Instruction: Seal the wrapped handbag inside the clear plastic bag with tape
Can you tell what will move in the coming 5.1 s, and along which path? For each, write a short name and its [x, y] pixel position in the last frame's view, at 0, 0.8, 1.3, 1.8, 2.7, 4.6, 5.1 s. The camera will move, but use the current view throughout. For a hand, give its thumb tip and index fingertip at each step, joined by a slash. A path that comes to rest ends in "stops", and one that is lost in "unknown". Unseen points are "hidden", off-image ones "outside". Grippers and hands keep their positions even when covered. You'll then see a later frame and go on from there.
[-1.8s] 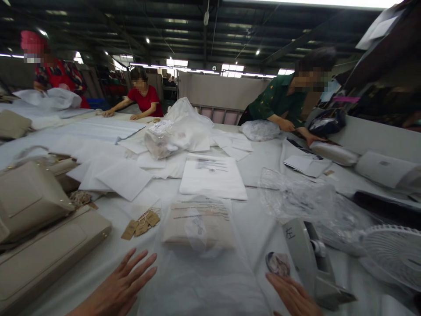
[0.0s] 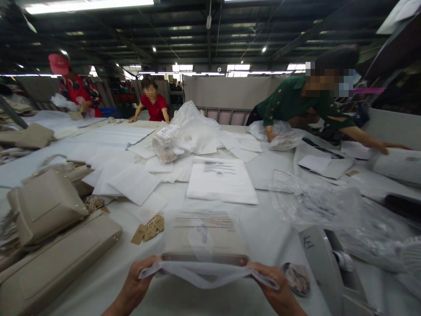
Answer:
wrapped handbag in clear plastic bag: [204, 241] [206, 242] [206, 259] [206, 252] [202, 252] hidden hidden
left hand: [160, 265]/[167, 268] [157, 239]/[159, 238] [160, 265]/[161, 279] [165, 248]/[164, 266] [163, 260]/[159, 277] unknown
right hand: [245, 272]/[239, 275] [256, 240]/[252, 239] [247, 255]/[247, 263] [244, 249]/[244, 261] unknown

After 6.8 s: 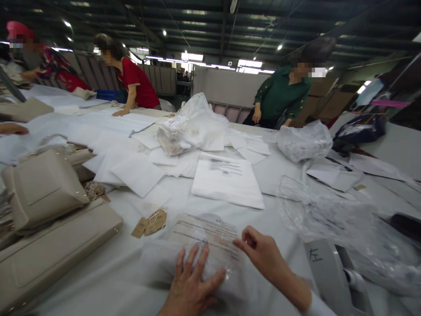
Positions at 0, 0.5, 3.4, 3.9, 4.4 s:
strip of clear tape: hidden hidden outside outside [253, 262]
left hand: [220, 298]/[226, 268] [171, 254]/[156, 230] unknown
right hand: [233, 242]/[239, 244] [219, 266]/[218, 263] outside outside [256, 267]/[254, 268]

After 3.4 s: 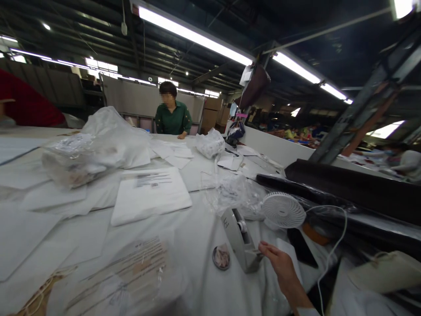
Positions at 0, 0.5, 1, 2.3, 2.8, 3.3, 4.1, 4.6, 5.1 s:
wrapped handbag in clear plastic bag: hidden hidden [129, 286] [121, 293] [123, 291] [126, 280] [121, 292] [127, 277] [129, 305]
strip of clear tape: [254, 252] [257, 269] [168, 259] [68, 299] [70, 293] [25, 301] [79, 294] hidden hidden
right hand: [260, 244]/[259, 248] [259, 271]/[259, 281] [169, 261]/[172, 262] [68, 308]/[79, 285] [82, 288]/[79, 284] [39, 295]/[45, 290] [84, 303]/[88, 276] [112, 239]/[126, 242] [110, 253]/[127, 250]

